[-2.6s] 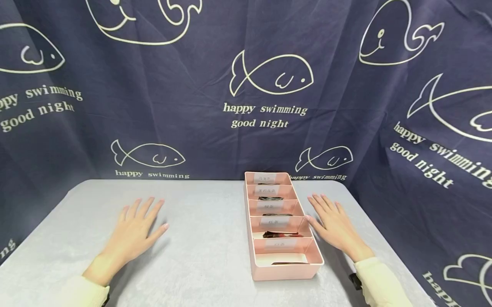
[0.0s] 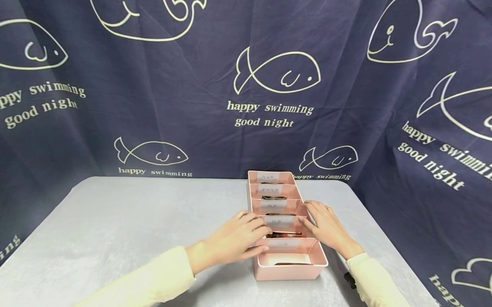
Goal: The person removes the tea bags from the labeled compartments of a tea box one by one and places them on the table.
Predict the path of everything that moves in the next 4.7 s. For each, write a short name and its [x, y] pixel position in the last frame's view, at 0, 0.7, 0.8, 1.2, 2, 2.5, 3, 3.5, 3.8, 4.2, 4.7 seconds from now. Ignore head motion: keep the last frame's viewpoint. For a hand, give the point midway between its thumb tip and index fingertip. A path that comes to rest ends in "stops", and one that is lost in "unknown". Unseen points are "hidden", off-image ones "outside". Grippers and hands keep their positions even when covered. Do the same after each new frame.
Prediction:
white and black tea bag packet: [291, 263] [291, 263] [291, 263] [291, 263] [292, 263] [293, 260] [289, 251] [278, 218] [261, 198] [242, 189] [231, 192]
left hand: [273, 241] [284, 261] [285, 263] [282, 267] [284, 267] [284, 256] [283, 242] [272, 209] [255, 188] [238, 179] [229, 182]

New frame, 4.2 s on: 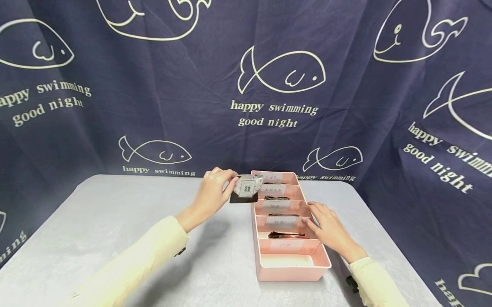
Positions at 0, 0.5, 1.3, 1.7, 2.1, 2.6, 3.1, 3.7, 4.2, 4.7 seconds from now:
white and black tea bag packet: [245, 189] [234, 192] [230, 193] [231, 193] [229, 193] stops
left hand: [241, 178] [232, 182] [227, 184] [226, 183] [223, 185] [223, 187] [221, 186] [234, 192] [254, 207] [272, 223]

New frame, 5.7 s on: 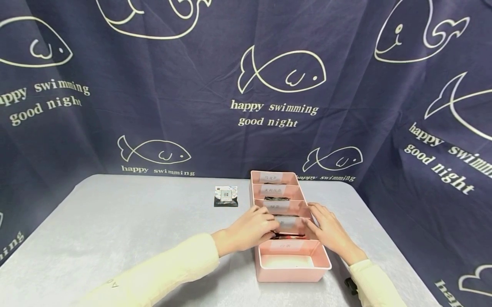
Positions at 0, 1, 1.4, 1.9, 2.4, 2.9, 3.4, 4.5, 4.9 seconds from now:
red and black tea bag packet: [287, 235] [286, 233] [285, 226] [279, 207] [254, 186] [223, 186] [205, 192] [198, 193] [199, 192]
left hand: [280, 235] [280, 229] [276, 221] [269, 202] [242, 184] [215, 183] [198, 187] [193, 184] [194, 184]

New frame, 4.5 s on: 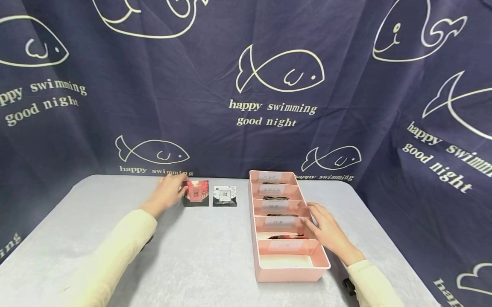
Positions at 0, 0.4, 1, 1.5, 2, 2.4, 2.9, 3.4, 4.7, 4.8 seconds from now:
left hand: [191, 184] [192, 184] [196, 186] [212, 190] [237, 203] [253, 213] [272, 228] [279, 238] stops

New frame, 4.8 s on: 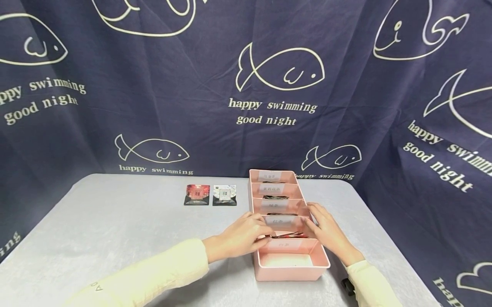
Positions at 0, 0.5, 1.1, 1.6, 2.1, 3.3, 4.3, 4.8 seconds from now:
red and black tea bag packet: [287, 235] [285, 234] [280, 225] [279, 216] [265, 204] [188, 190] [169, 192] [171, 192]
left hand: [277, 240] [275, 235] [273, 218] [271, 205] [256, 192] [181, 178] [161, 180] [160, 181]

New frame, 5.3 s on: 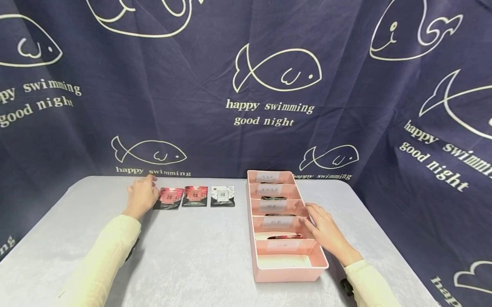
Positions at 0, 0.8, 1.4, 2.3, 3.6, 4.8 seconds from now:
red and black tea bag packet: hidden hidden hidden [285, 236] [286, 236] [279, 221]
left hand: [158, 184] [178, 182] [206, 190] [256, 222] [276, 240] [271, 215]

